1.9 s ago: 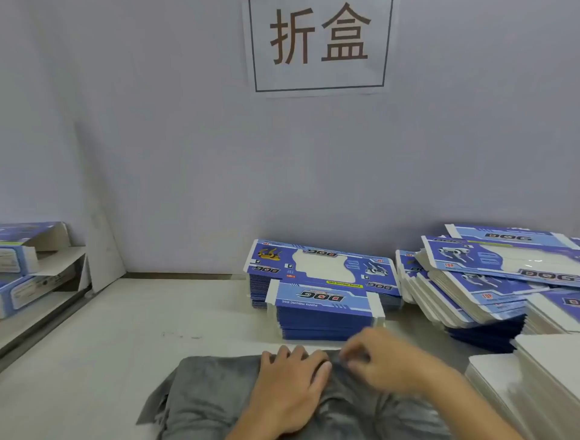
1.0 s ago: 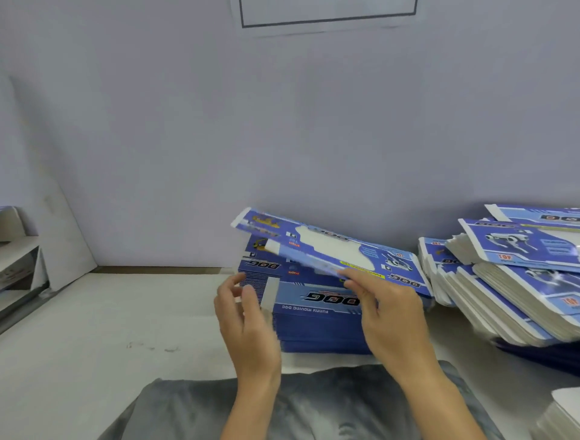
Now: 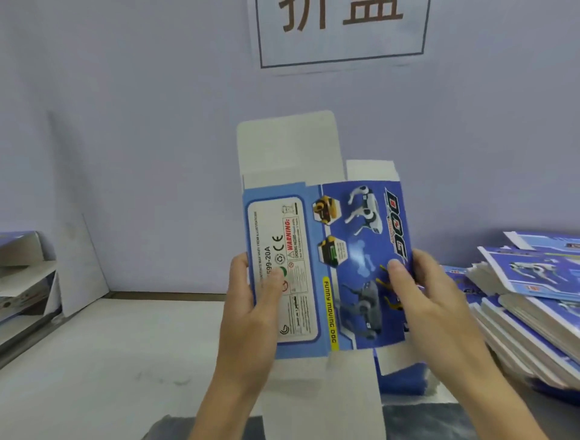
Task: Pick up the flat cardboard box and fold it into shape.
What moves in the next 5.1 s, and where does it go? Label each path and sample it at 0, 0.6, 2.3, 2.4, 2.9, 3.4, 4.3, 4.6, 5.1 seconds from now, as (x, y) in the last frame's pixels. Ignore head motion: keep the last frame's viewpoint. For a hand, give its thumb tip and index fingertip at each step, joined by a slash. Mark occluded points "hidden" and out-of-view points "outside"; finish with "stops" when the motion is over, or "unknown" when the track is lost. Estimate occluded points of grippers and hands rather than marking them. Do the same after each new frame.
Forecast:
blue robot dog cardboard box: (328, 268) (309, 282) (395, 294) (396, 294) (343, 296) (339, 280) (330, 325) (360, 349) (370, 357)
left hand: (279, 266)/(279, 256) (342, 279)/(255, 181) (432, 320)/(344, 221) (430, 323)/(337, 191) (364, 271)/(333, 232) (335, 268)/(312, 243) (295, 276)/(270, 258) (321, 286)/(307, 255) (332, 277)/(309, 249)
right hand: (394, 256)/(383, 263) (318, 309)/(321, 262) (413, 306)/(407, 194) (416, 288)/(404, 204) (374, 274)/(391, 199) (367, 265)/(374, 218) (391, 266)/(399, 258) (363, 292)/(361, 294) (369, 284)/(359, 267)

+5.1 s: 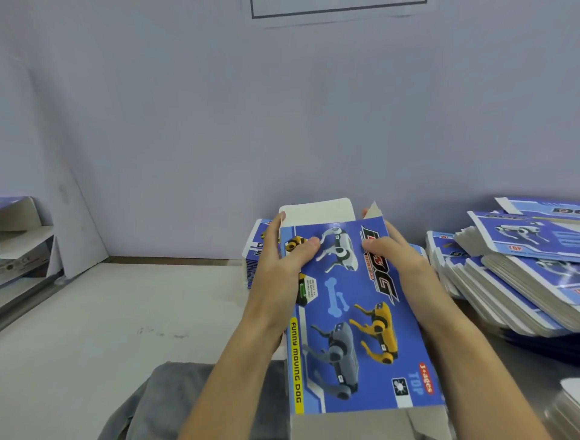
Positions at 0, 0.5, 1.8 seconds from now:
blue robot dog cardboard box: (355, 308) (358, 309) (344, 262)
left hand: (321, 235)/(300, 210) (310, 217)/(315, 234) (314, 183)/(244, 112)
right hand: (356, 243)/(347, 227) (369, 209)/(338, 238) (351, 240)/(400, 99)

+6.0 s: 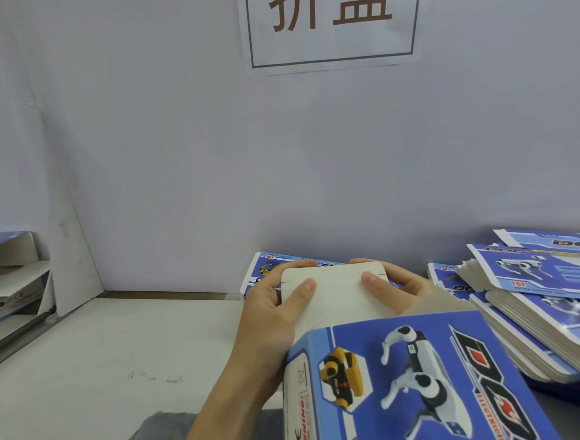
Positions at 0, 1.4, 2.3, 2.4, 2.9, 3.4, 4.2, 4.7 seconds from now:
blue robot dog cardboard box: (399, 377) (347, 306) (354, 354) (346, 357) (340, 348) (340, 344) (343, 347) (334, 346)
left hand: (311, 279)/(313, 266) (294, 210)/(283, 186) (288, 248)/(296, 205) (277, 245)/(259, 177) (285, 234)/(300, 240) (292, 227)/(296, 230) (301, 221)/(325, 213) (320, 270)/(326, 240)
right hand: (366, 278)/(348, 265) (367, 215)/(352, 184) (401, 244)/(394, 184) (382, 240)/(368, 194) (374, 239)/(356, 232) (367, 230)/(369, 227) (392, 253)/(379, 246) (385, 250)/(371, 226)

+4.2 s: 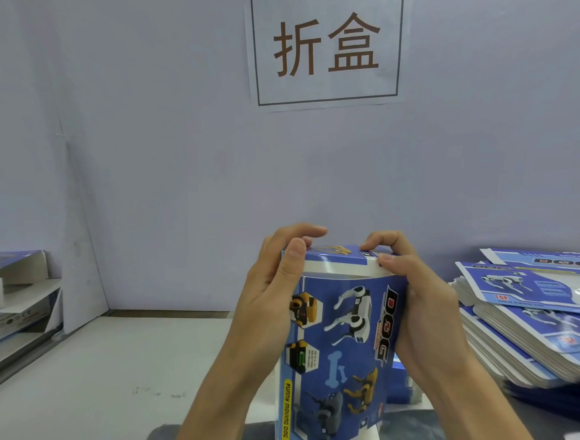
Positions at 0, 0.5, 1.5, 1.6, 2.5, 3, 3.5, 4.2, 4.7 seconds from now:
blue robot dog cardboard box: (340, 343) (332, 342) (321, 335) (306, 310) (357, 235) (317, 338) (323, 357) (324, 367) (322, 368)
left hand: (303, 235)/(323, 229) (319, 275)/(324, 252) (302, 259)/(293, 246) (260, 232)/(255, 238) (312, 273)/(294, 267) (287, 264)/(274, 248) (311, 283)/(303, 267) (278, 286)/(284, 258) (257, 278)/(276, 297)
right hand: (380, 263)/(369, 258) (373, 259)/(362, 241) (343, 249)/(350, 229) (365, 244)/(375, 217) (375, 246)/(368, 244) (331, 306)/(338, 255) (347, 285)/(339, 255) (340, 286)/(339, 258) (374, 273)/(338, 292)

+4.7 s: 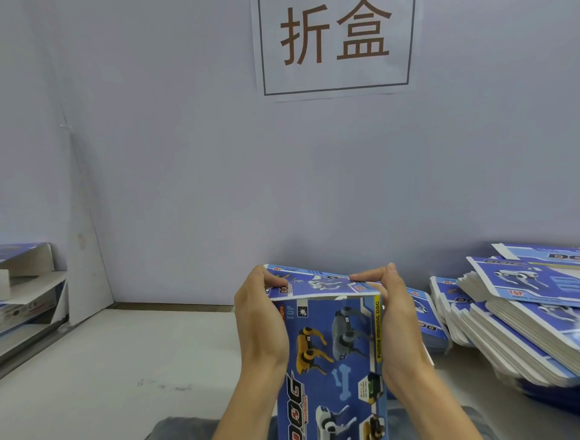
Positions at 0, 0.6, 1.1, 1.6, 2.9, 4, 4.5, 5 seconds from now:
blue robot dog cardboard box: (331, 363) (362, 340) (334, 376) (344, 378) (329, 368) (100, 336) stops
blue robot dog cardboard box: (349, 319) (349, 319) (349, 319) (349, 319) (349, 319) (347, 309) (348, 310) (350, 280)
left hand: (263, 271)/(283, 290) (278, 252)/(297, 252) (301, 284)/(304, 284) (316, 294)/(313, 276) (238, 311)/(234, 317) (297, 326)/(295, 307) (301, 329)/(295, 309) (262, 291)/(255, 270)
right hand: (384, 267)/(346, 285) (386, 256)/(369, 249) (350, 278)/(336, 276) (351, 289)/(345, 274) (489, 281)/(471, 259) (337, 349)/(332, 329) (336, 348)/(332, 331) (361, 297)/(353, 293)

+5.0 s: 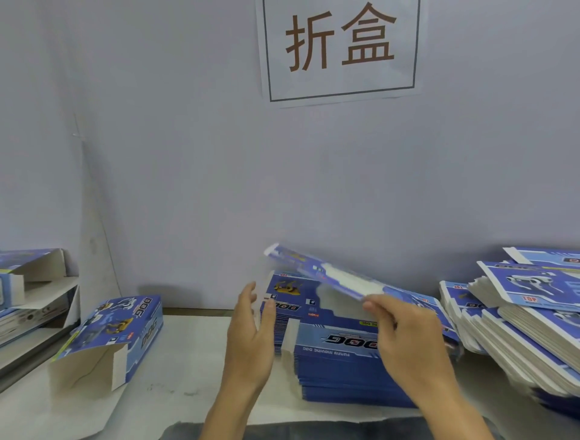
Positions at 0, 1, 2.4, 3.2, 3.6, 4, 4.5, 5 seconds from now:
blue robot dog cardboard box: (358, 286) (340, 261) (366, 246) (322, 263) (330, 253) (375, 225) (381, 276) (352, 295)
left hand: (270, 297)/(262, 275) (298, 261)/(290, 238) (332, 273)/(324, 263) unknown
right hand: (369, 303)/(361, 299) (389, 248)/(405, 217) (390, 239)/(429, 292) (304, 373)/(334, 219) (315, 345)/(345, 214) (354, 300)/(375, 208) (427, 274)/(377, 235) (390, 253)/(367, 268)

